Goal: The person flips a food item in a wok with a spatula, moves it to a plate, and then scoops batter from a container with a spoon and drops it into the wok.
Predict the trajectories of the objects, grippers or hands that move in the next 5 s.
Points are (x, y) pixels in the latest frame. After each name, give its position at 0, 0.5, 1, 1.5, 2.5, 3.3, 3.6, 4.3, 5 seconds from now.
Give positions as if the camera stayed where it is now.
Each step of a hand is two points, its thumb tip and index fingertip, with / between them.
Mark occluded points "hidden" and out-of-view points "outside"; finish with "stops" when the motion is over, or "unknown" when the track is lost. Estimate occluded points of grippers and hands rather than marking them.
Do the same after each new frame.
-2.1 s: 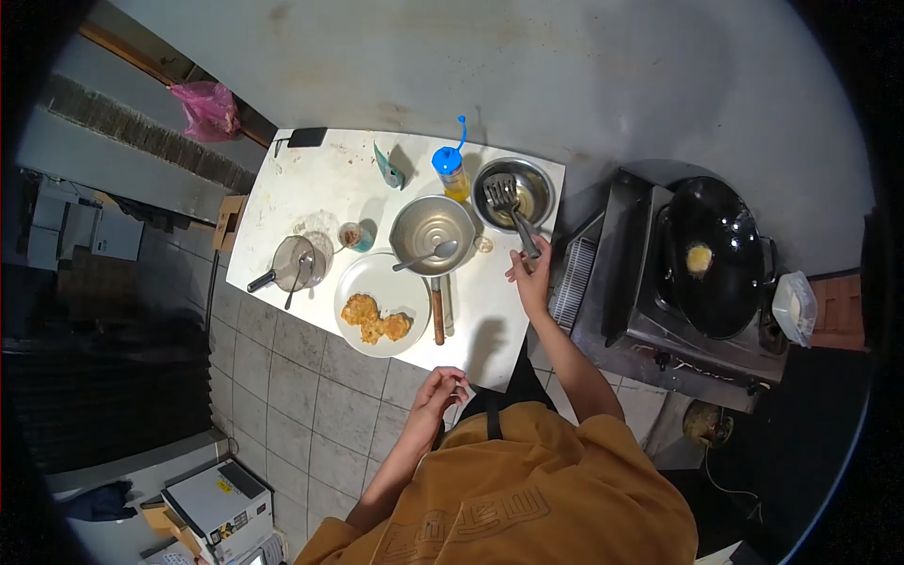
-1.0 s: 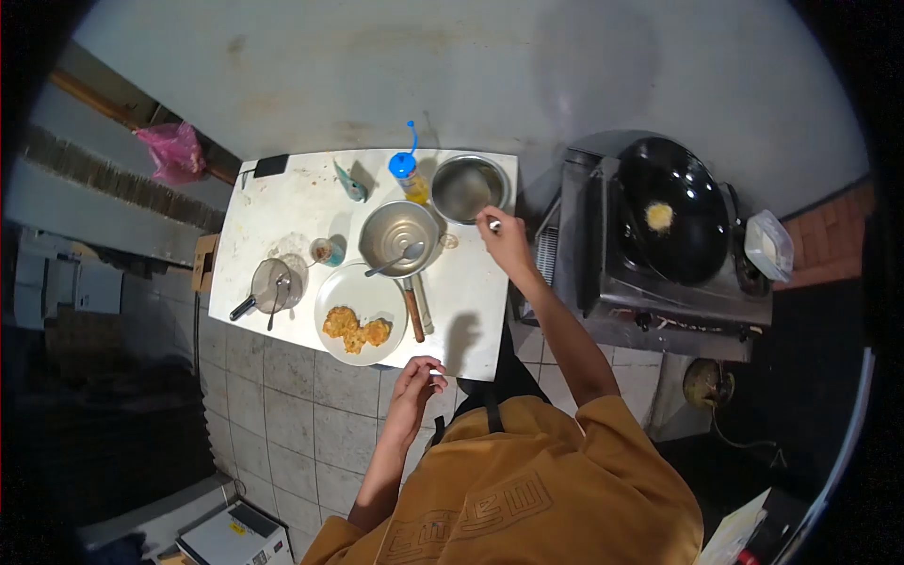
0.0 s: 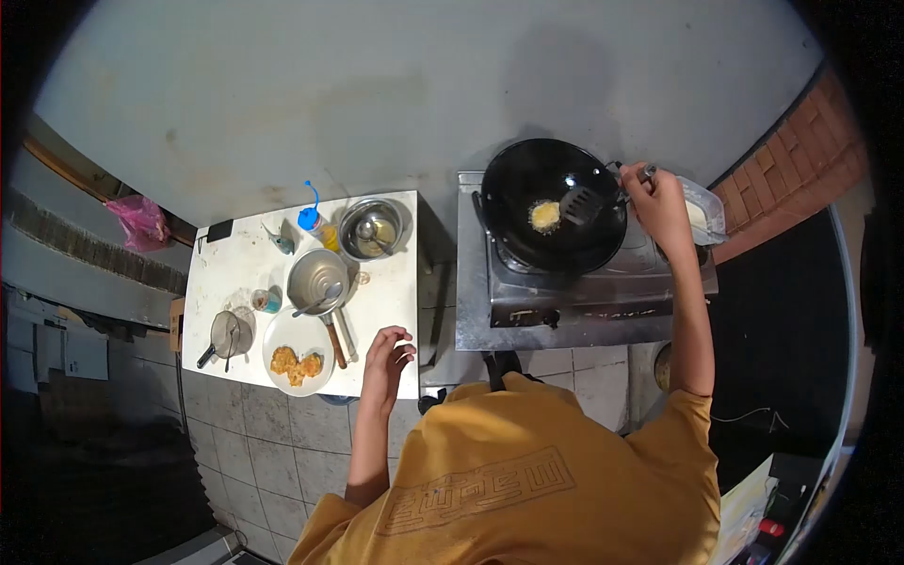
pale yellow fritter: (545, 215) (545, 215) (552, 204) (564, 200) (552, 207) stops
left hand: (394, 335)/(403, 334) (461, 316)/(467, 314) (474, 313)/(481, 311) (473, 312)/(479, 311) (482, 325)/(481, 327) (485, 334)/(483, 325) (485, 329)/(483, 319) (449, 327)/(448, 314) (440, 303)/(441, 290)

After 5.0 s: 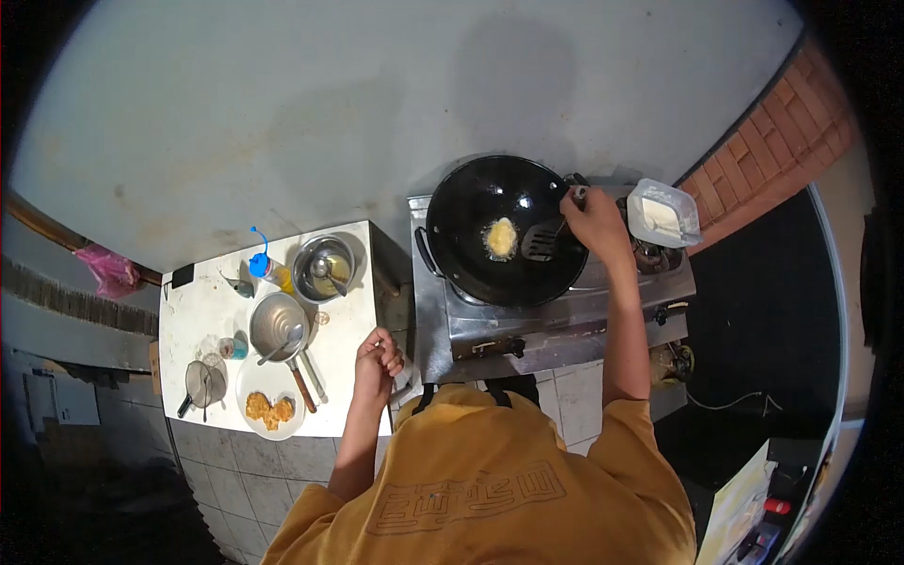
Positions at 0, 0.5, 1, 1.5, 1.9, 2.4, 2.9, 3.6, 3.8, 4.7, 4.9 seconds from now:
left hand: (391, 353)/(389, 341) (407, 342)/(404, 328) (394, 341)/(391, 329) (397, 341)/(395, 327) (392, 337)/(389, 325) (390, 334)/(387, 322) (390, 330)/(386, 320) (392, 330)/(388, 319) (387, 335)/(384, 323) (389, 344)/(386, 331) (391, 343)/(388, 330)

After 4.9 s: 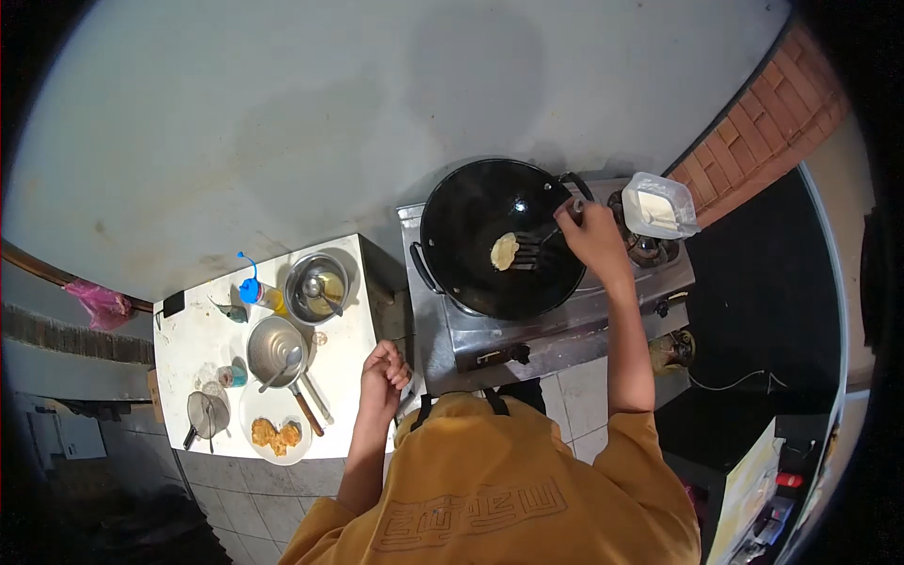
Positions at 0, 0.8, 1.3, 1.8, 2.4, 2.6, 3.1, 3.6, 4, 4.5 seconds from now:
slotted metal spatula: (545, 239) (527, 220) (555, 246) (537, 247) (543, 252) (536, 241) (317, 296) (331, 296) stops
left hand: (396, 366)/(392, 354) (390, 379)/(383, 368) (400, 370)/(397, 356) (394, 376)/(389, 365) (389, 380)/(383, 371) (383, 387)/(377, 379) (364, 416)/(356, 409) (340, 457)/(331, 451) (337, 438)/(328, 433) (364, 404)/(383, 384)
right hand: (564, 209)/(568, 216) (539, 189)/(550, 194) (590, 241)/(586, 244) (579, 234)/(572, 242) (582, 255)/(577, 256) (584, 249)/(576, 247) (347, 290)/(346, 286) (338, 290)/(340, 287) (347, 302)/(359, 289) (394, 438)/(383, 406)

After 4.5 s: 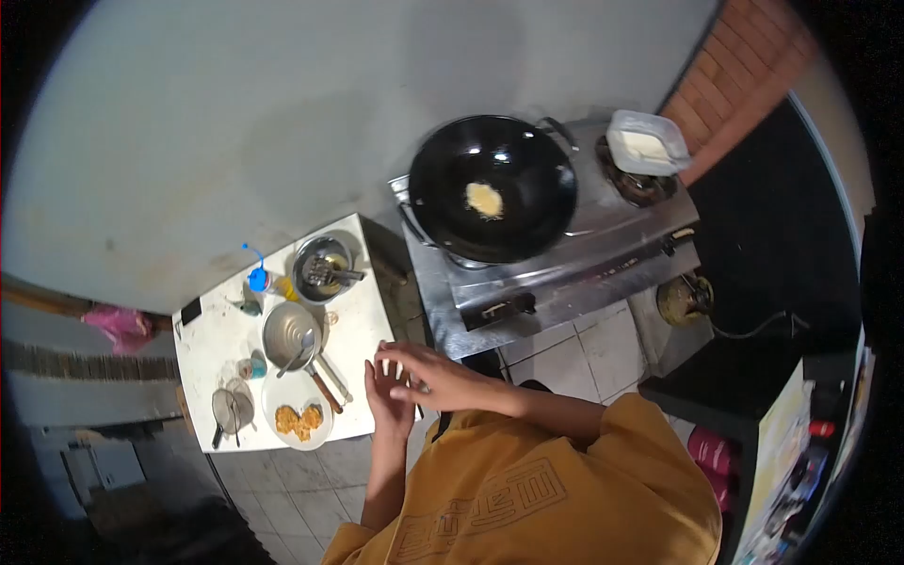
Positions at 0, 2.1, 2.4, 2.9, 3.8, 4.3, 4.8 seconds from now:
left hand: (368, 364)/(387, 343) (536, 474)/(544, 449) (505, 437)/(518, 429) (433, 424)/(437, 412) (459, 498)/(470, 497) (464, 514)/(474, 517) (448, 522)/(454, 528)
right hand: (396, 391)/(382, 359) (585, 477)/(573, 467) (553, 451)/(541, 441) (474, 414)/(464, 411) (583, 323)/(573, 333) (578, 320)/(570, 331) (577, 315)/(569, 327)

